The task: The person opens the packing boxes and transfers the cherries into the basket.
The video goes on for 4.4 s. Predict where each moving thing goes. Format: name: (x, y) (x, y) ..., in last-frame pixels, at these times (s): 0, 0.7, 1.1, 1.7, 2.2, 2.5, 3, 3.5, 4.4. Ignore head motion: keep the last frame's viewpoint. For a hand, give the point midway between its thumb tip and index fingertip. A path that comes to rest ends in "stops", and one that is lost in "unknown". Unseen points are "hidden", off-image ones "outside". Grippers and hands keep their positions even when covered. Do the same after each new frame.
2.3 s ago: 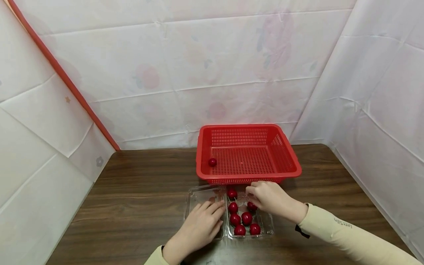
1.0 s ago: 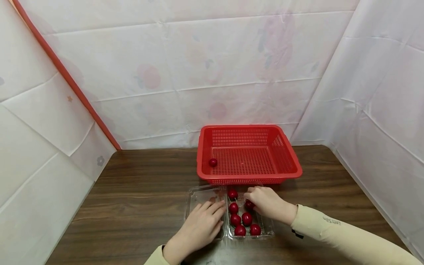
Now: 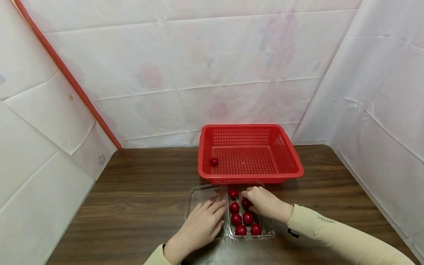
red cherry: (246, 202) (246, 202) (248, 199) (251, 193) (252, 189) (252, 184) (249, 175) (245, 168) (237, 155)
right hand: (243, 206) (242, 205) (244, 203) (247, 196) (248, 192) (248, 187) (243, 178) (240, 171) (231, 159)

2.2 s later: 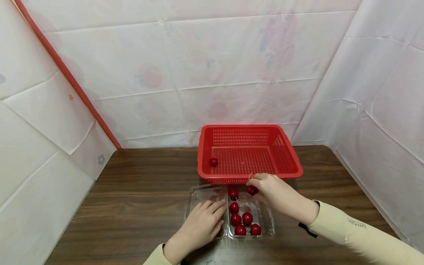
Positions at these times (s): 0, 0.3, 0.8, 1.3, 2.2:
red cherry: (252, 189) (252, 184) (248, 175) (245, 168) (237, 156)
right hand: (247, 192) (247, 187) (243, 178) (240, 171) (231, 159)

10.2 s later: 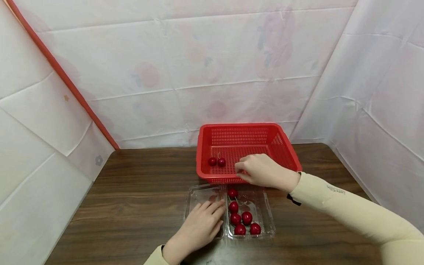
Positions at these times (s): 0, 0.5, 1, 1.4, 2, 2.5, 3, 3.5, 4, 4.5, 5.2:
red cherry: (246, 218) (246, 218) (246, 218) (246, 218) (246, 218) (246, 219) (247, 219) (247, 218) (248, 216) (248, 216) (248, 204)
right hand: (233, 176) (238, 185) (238, 195) (238, 201) (238, 212) (239, 219) (241, 222) (241, 221) (240, 222) (242, 220) (242, 208)

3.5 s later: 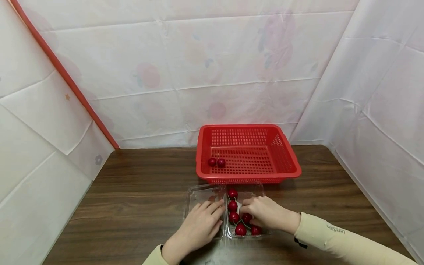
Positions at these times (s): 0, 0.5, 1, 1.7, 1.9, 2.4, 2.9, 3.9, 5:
red cherry: (246, 218) (247, 217) (247, 216) (247, 204) (248, 202) (248, 199) (248, 193) (247, 174) hidden
right hand: (240, 221) (240, 222) (241, 220) (241, 208) (242, 206) (242, 203) (241, 197) (240, 179) unknown

